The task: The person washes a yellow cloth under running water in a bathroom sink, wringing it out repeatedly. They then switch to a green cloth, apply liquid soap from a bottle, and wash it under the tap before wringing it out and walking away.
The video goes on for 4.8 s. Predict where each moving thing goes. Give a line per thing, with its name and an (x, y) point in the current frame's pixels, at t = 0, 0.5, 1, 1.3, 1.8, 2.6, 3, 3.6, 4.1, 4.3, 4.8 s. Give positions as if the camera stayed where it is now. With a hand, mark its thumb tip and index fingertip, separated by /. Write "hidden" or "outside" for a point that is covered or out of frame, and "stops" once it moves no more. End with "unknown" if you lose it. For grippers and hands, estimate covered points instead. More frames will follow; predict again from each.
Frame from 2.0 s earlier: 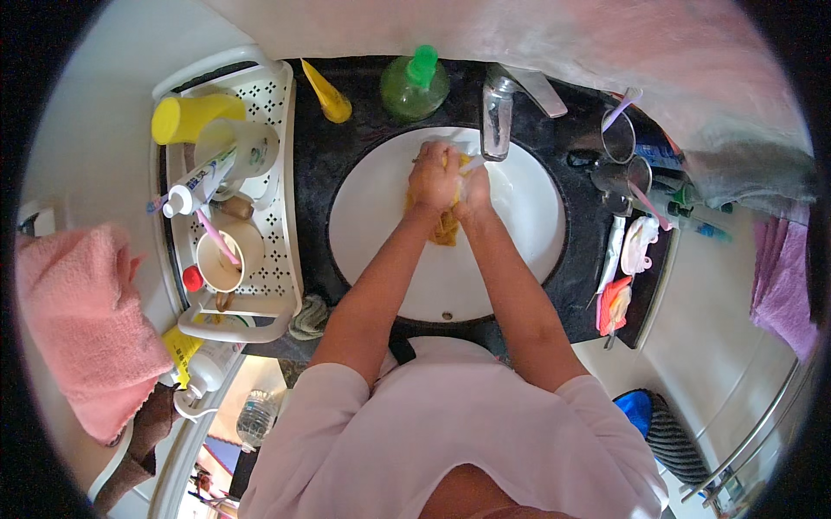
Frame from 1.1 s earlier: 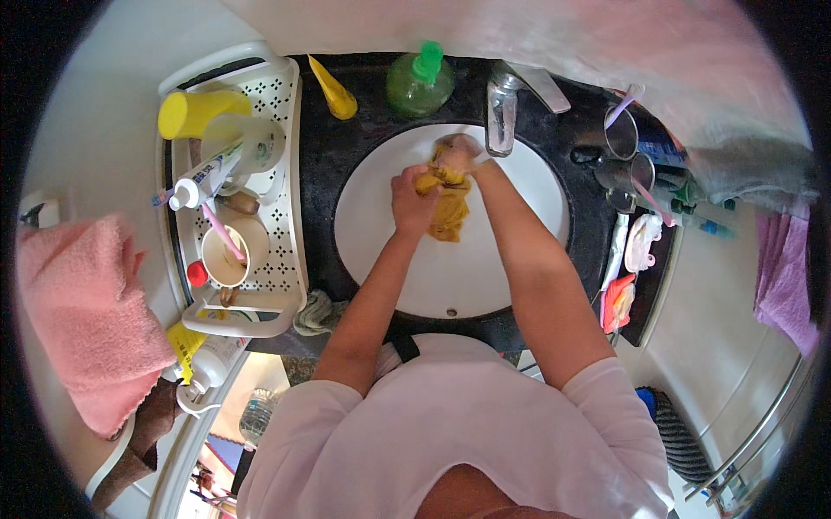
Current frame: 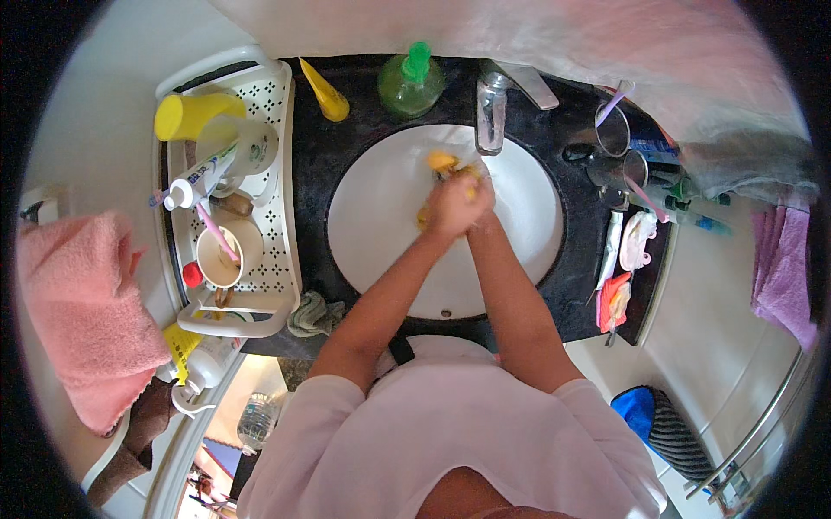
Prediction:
yellow cloth: (444, 171) (465, 190) (490, 176) (495, 171) (485, 172) (466, 182) (469, 179) (470, 177) (504, 182) (512, 192) (485, 174)
left hand: (479, 187)/(473, 189) (466, 173)/(455, 175) (496, 192)/(487, 173) (455, 195)/(453, 176) (469, 170)/(454, 160) (442, 188)/(434, 192) (454, 192)/(446, 151) (461, 169)/(449, 164) (444, 171)/(437, 169) (438, 188)/(435, 182) (455, 194)/(462, 149)
right hand: (481, 162)/(459, 160) (469, 165)/(455, 160) (519, 179)/(493, 164) (537, 172)/(525, 152) (479, 160)/(460, 155) (518, 158)/(491, 144) (508, 163)/(484, 148) (470, 161)/(455, 158) (537, 165)/(521, 155) (551, 179)/(539, 170) (520, 154)/(500, 142)

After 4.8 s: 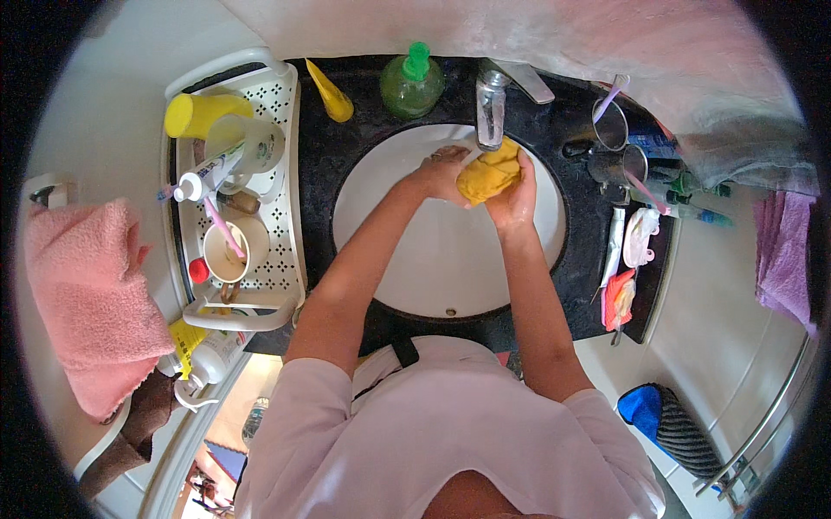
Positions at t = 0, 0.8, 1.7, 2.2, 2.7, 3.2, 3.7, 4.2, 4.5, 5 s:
yellow cloth: (490, 174) (480, 177) (455, 152) (456, 183) (455, 174) (460, 163) (458, 178) (464, 175) (460, 173) (468, 164)
left hand: (460, 195)/(467, 150) (467, 166)/(460, 158) (446, 165)/(445, 137) (463, 145)/(451, 147) (435, 166)/(429, 155) (443, 185)/(437, 166) (473, 184)/(452, 167) (470, 188)/(462, 162) (452, 186)/(453, 172) (459, 179)/(450, 156)
right hand: (523, 153)/(503, 142) (487, 151)/(463, 154) (484, 154)/(467, 155) (471, 153)/(451, 141) (492, 154)/(477, 147) (498, 164)/(492, 157) (467, 162)/(446, 158) (483, 162)/(464, 160) (489, 178)/(485, 174) (490, 167)/(485, 151)

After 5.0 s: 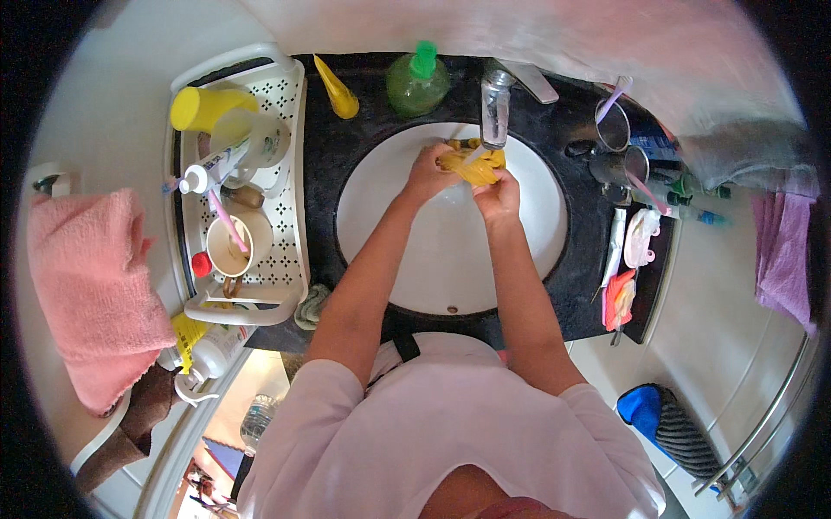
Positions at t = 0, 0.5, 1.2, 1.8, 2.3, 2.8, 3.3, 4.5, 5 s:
yellow cloth: (473, 163) (460, 173) (444, 233) (426, 260) (431, 241) (420, 253) (421, 246) (458, 306) (451, 292)
left hand: (463, 178)/(455, 155) (492, 229)/(506, 215) (419, 206)/(443, 180) (437, 235)/(427, 226) (440, 233)/(429, 223) (422, 230)/(410, 227) (430, 232)/(417, 226) (439, 187)/(445, 177) (458, 180)/(453, 166)
right hand: (494, 168)/(489, 151) (464, 160)/(446, 156) (471, 228)/(436, 218) (413, 282)/(414, 265) (409, 269)/(413, 253) (444, 194)/(454, 177) (457, 179)/(463, 180) (475, 303)/(449, 273) (468, 303)/(445, 275)

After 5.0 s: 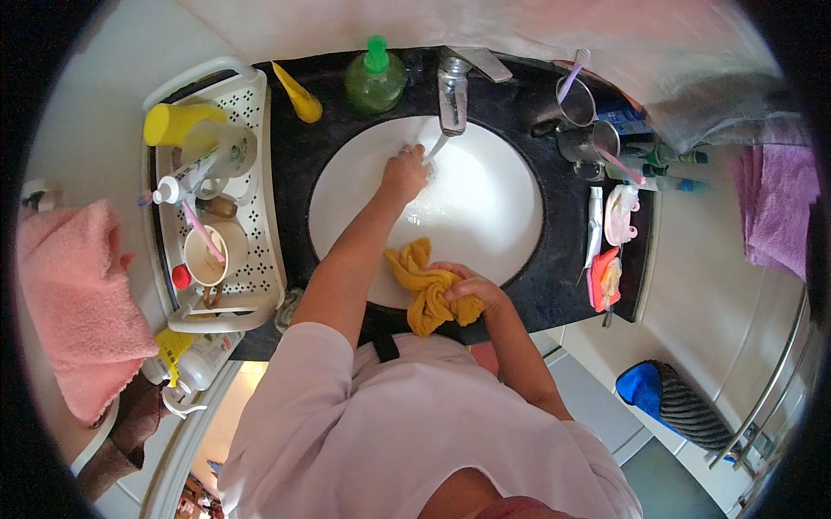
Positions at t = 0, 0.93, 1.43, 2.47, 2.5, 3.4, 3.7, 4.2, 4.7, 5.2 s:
yellow cloth: (430, 287) (409, 219) (425, 243) (433, 240) (433, 240) (441, 208) (424, 209) (454, 232) (535, 258) (426, 221)
left hand: (427, 175)/(421, 162) (385, 197)/(396, 192) (396, 236)/(393, 226) (417, 131)/(428, 128) (417, 131)/(429, 128) (436, 192)/(427, 177) (441, 177)/(435, 171) (535, 269)/(551, 250) unknown
right hand: (448, 296)/(422, 271) (455, 264)/(431, 244) (447, 270)/(431, 257) (406, 153)/(401, 142) (406, 157)/(402, 145) (479, 177)/(479, 164) (458, 224)/(463, 180) (436, 225)/(449, 189) (708, 221)/(718, 206) (488, 258)/(489, 247)

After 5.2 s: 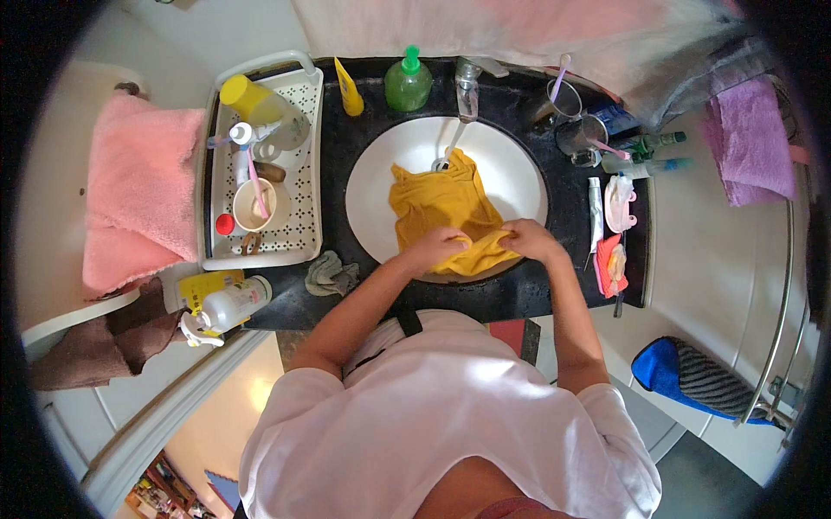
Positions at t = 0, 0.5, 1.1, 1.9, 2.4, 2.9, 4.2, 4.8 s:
yellow cloth: (448, 211) (441, 210) (447, 206) (436, 203) (442, 207) (437, 192) (439, 183) (460, 181)
left hand: (467, 248)/(470, 246) (416, 185)/(408, 173) (418, 172)/(406, 154) (476, 182)/(470, 176) (455, 154)/(447, 153) (434, 148)/(427, 151) (427, 149)/(435, 158) (436, 157)/(441, 147)
right hand: (503, 242)/(503, 235) (467, 220)/(469, 198) (475, 162)/(484, 155) (473, 156)/(456, 158) (461, 161)/(446, 158) (454, 158)/(453, 156) (467, 153)/(459, 147) (501, 153)/(469, 146)

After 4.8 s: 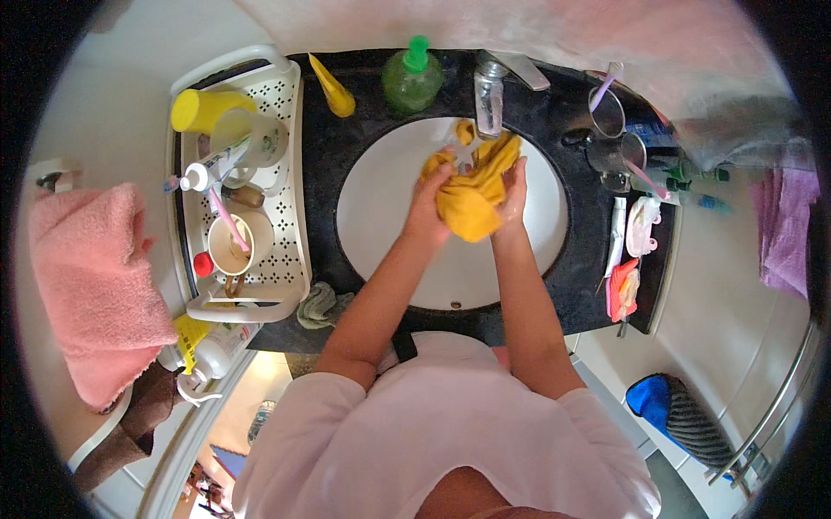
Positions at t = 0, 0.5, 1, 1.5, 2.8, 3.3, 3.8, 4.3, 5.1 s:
yellow cloth: (471, 189) (457, 186) (454, 174) (458, 187) (446, 183) (452, 196) (439, 187) (451, 178) (454, 181)
left hand: (445, 167)/(450, 151) (455, 175)/(437, 170) (456, 147)/(436, 147) (450, 216)/(437, 177) (476, 167)/(465, 167) (436, 221)/(419, 193) (452, 191)/(449, 158) (449, 156)/(445, 158) (452, 153)/(444, 151)
right hand: (521, 159)/(484, 145) (463, 169)/(445, 163) (464, 152)/(448, 148) (485, 163)/(465, 155) (469, 161)/(451, 155) (486, 165)/(472, 158) (483, 170)/(466, 178) (470, 148)/(450, 147) (470, 157)/(455, 154)

